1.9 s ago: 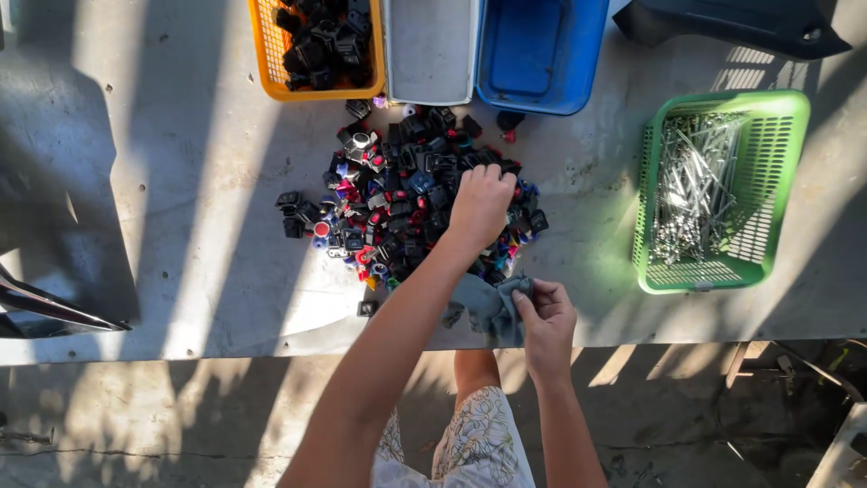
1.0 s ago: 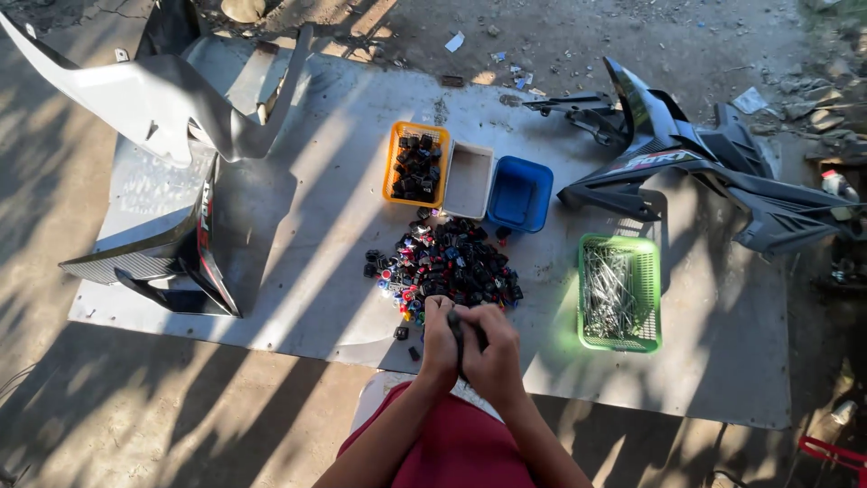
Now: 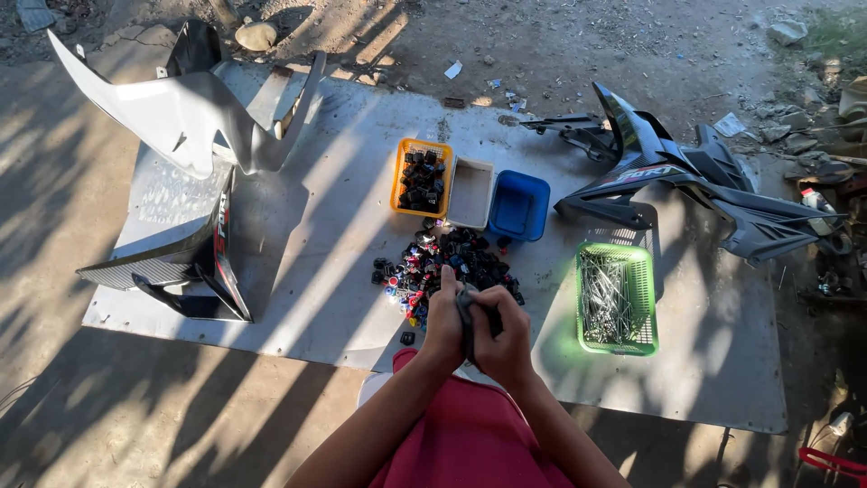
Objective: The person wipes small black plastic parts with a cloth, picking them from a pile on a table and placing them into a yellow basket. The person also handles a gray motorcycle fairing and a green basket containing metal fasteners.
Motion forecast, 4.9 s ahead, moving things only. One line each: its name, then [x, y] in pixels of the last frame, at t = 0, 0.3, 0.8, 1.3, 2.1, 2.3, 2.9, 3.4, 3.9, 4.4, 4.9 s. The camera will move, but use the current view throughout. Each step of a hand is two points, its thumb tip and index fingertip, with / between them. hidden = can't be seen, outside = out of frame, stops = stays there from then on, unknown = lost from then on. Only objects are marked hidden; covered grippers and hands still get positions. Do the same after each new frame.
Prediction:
gray-green cloth: [467, 314] [459, 323] [471, 327] [473, 307] [501, 293] [495, 294] [467, 302] [447, 313] [473, 292] [486, 308] [490, 275]
small black plastic switch: hidden hidden hidden hidden [477, 300] [469, 289] hidden hidden [405, 164] hidden hidden
left hand: [443, 267]/[463, 304] [419, 264]/[457, 290] [413, 266]/[456, 287] [434, 259]/[459, 291] [475, 306]/[480, 282] [435, 256]/[485, 263] [451, 266]/[471, 282] [413, 258]/[430, 279] [413, 162]/[404, 161] [472, 265]/[473, 259] [455, 251]/[468, 245]
right hand: [476, 302]/[468, 301] [461, 306]/[456, 303] [472, 316]/[468, 311] [471, 310]/[473, 311] [516, 271]/[515, 271] [491, 296]/[491, 293] [461, 299]/[458, 293] [442, 293]/[439, 297] [485, 284]/[486, 280] [511, 290]/[512, 291] [487, 274]/[500, 258]

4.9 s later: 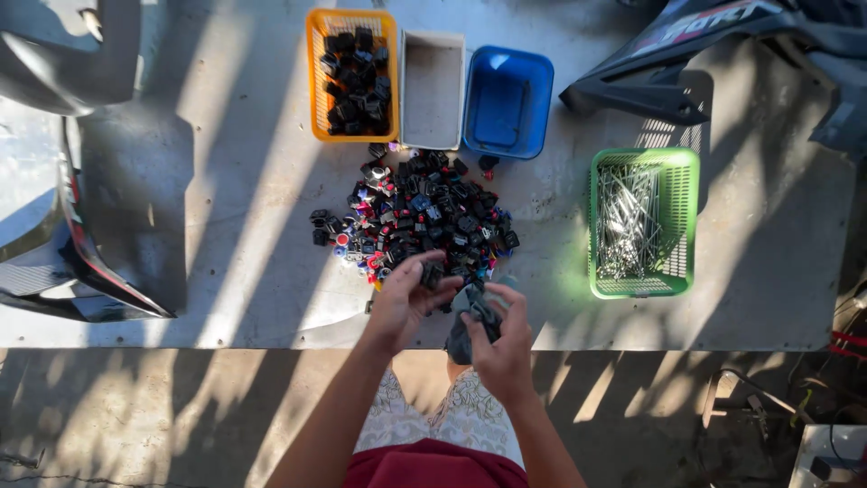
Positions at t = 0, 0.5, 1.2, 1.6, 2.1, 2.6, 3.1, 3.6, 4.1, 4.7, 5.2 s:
gray-green cloth: [471, 317] [449, 430] outside outside outside outside [489, 479] outside outside outside outside
small black plastic switch: [432, 275] hidden hidden [400, 473] [404, 411] [421, 411] [456, 467] outside outside outside outside
left hand: [418, 267]/[438, 253] [416, 360]/[456, 373] [384, 421]/[407, 448] [333, 418]/[411, 453] [367, 379]/[408, 396] [426, 408]/[443, 376] [419, 441]/[474, 432] outside outside/[428, 485] outside outside/[394, 456]
right hand: [466, 315]/[485, 286] [437, 447]/[434, 431] outside [492, 483]/[487, 465] outside outside [508, 441]/[511, 430] [547, 461]/[547, 457] outside outside outside

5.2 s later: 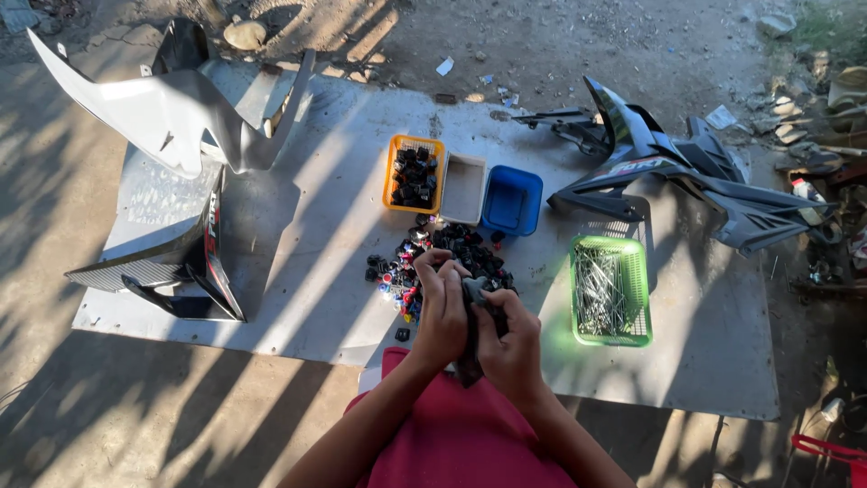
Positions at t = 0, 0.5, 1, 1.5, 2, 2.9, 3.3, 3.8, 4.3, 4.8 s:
gray-green cloth: [474, 323] [497, 314] [495, 305] [482, 307] [472, 322] [494, 282] [470, 314] [482, 319] [495, 330] [484, 338]
small black plastic switch: [474, 283] [470, 284] [467, 286] [397, 211] hidden hidden hidden hidden hidden hidden
small black plastic switch: hidden hidden hidden hidden hidden [472, 305] [460, 322] [470, 324] [486, 325] [475, 319]
left hand: [451, 276]/[456, 253] [488, 291]/[483, 276] [482, 300]/[468, 279] [405, 215]/[399, 208] [436, 220]/[429, 198] [467, 305]/[473, 297] [460, 309]/[465, 299] [473, 326]/[471, 308] [477, 330]/[483, 309] [474, 327]/[474, 307]
right hand: [479, 303]/[476, 303] [504, 292]/[501, 288] [496, 276]/[491, 269] [485, 290]/[498, 288] [494, 307]/[499, 303] [481, 290]/[482, 279] [473, 315]/[469, 301] [484, 311]/[479, 303] [506, 305]/[503, 298] [488, 321]/[486, 316]

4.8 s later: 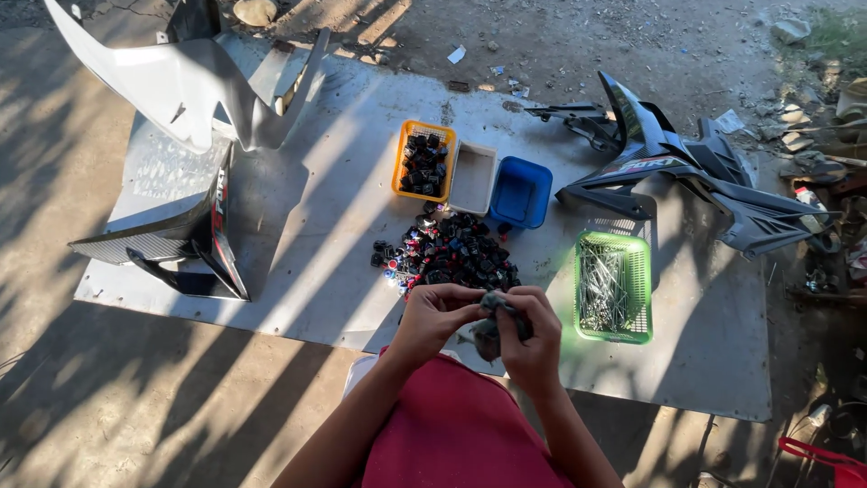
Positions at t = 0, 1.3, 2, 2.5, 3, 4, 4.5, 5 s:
gray-green cloth: [493, 321] [475, 265] [487, 253] [498, 254] [485, 259] [500, 253] [516, 260] [486, 271]
small black plastic switch: hidden hidden [466, 257] [479, 256] [472, 251] [485, 251] [488, 256] [473, 271]
left hand: [483, 311]/[484, 292] [442, 233]/[437, 227] [470, 267]/[475, 246] [483, 266]/[484, 243] [480, 264]/[490, 236] [484, 270]/[486, 242] [491, 274]/[488, 246] [468, 257]/[488, 249]
right hand: [498, 306]/[496, 301] [488, 264]/[489, 260] [472, 263]/[472, 252] [498, 247]/[499, 241] [487, 264]/[480, 259] [507, 244]/[503, 240] [530, 244]/[529, 246] [498, 266]/[492, 270]

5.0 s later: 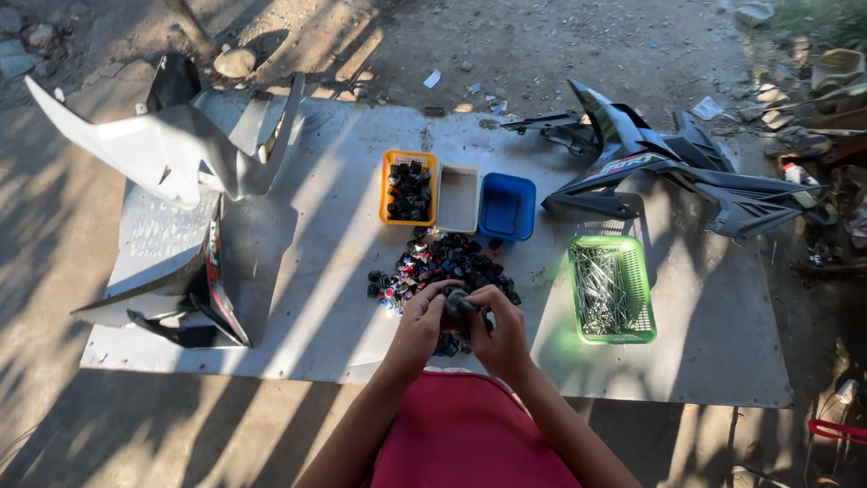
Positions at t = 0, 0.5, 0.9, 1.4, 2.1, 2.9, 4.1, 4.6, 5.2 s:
gray-green cloth: [459, 308] [479, 302] [466, 299] [461, 300] [491, 310] [459, 293] [455, 280] [476, 274] [475, 316]
small black plastic switch: [448, 306] [456, 296] hidden hidden [469, 292] hidden hidden hidden hidden
small black plastic switch: hidden hidden hidden hidden hidden hidden [445, 232] [463, 270] [458, 291]
left hand: [442, 294]/[462, 283] [444, 285]/[472, 288] [444, 273]/[467, 298] [437, 271]/[462, 291] [459, 265]/[456, 284] [451, 268]/[464, 280] [452, 242]/[445, 225] [468, 284]/[467, 258] [463, 307]/[468, 270]
right hand: [470, 301]/[464, 306] [500, 274]/[496, 270] [457, 307]/[454, 310] [454, 304]/[453, 307] [505, 292]/[500, 293] [464, 285]/[464, 286] [476, 267]/[480, 253] [484, 274]/[481, 261] [482, 299]/[479, 291]

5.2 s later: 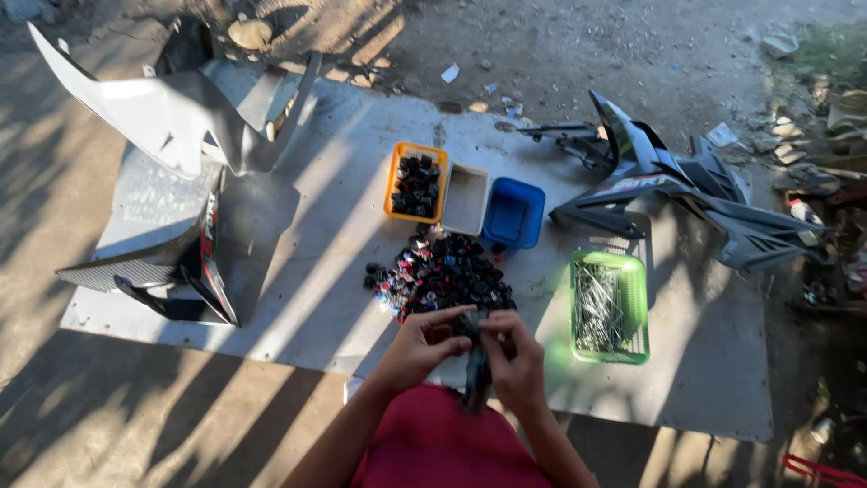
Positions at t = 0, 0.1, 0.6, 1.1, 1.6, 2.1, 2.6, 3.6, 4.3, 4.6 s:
gray-green cloth: [475, 355] [491, 349] [482, 328] [454, 337] [450, 330] [457, 325] [455, 324] [461, 326] [453, 312] [459, 311]
small black plastic switch: [461, 329] [476, 329] [461, 312] [447, 312] [443, 311] [441, 311] hidden hidden hidden hidden
left hand: [464, 347]/[473, 307] [471, 345]/[480, 312] [444, 312]/[469, 296] [444, 296]/[453, 311] [432, 309]/[445, 307] [425, 297]/[435, 310] [434, 289]/[444, 307] [443, 292]/[458, 296] [430, 282]/[454, 301] [424, 284]/[442, 292]
right hand: [484, 338]/[481, 330] [505, 315]/[502, 304] [505, 303]/[492, 299] [465, 338]/[457, 315] [438, 348]/[447, 323] [466, 328]/[466, 315] [459, 339]/[454, 328] [460, 314]/[464, 295] [440, 327]/[445, 303] [449, 325]/[453, 304]

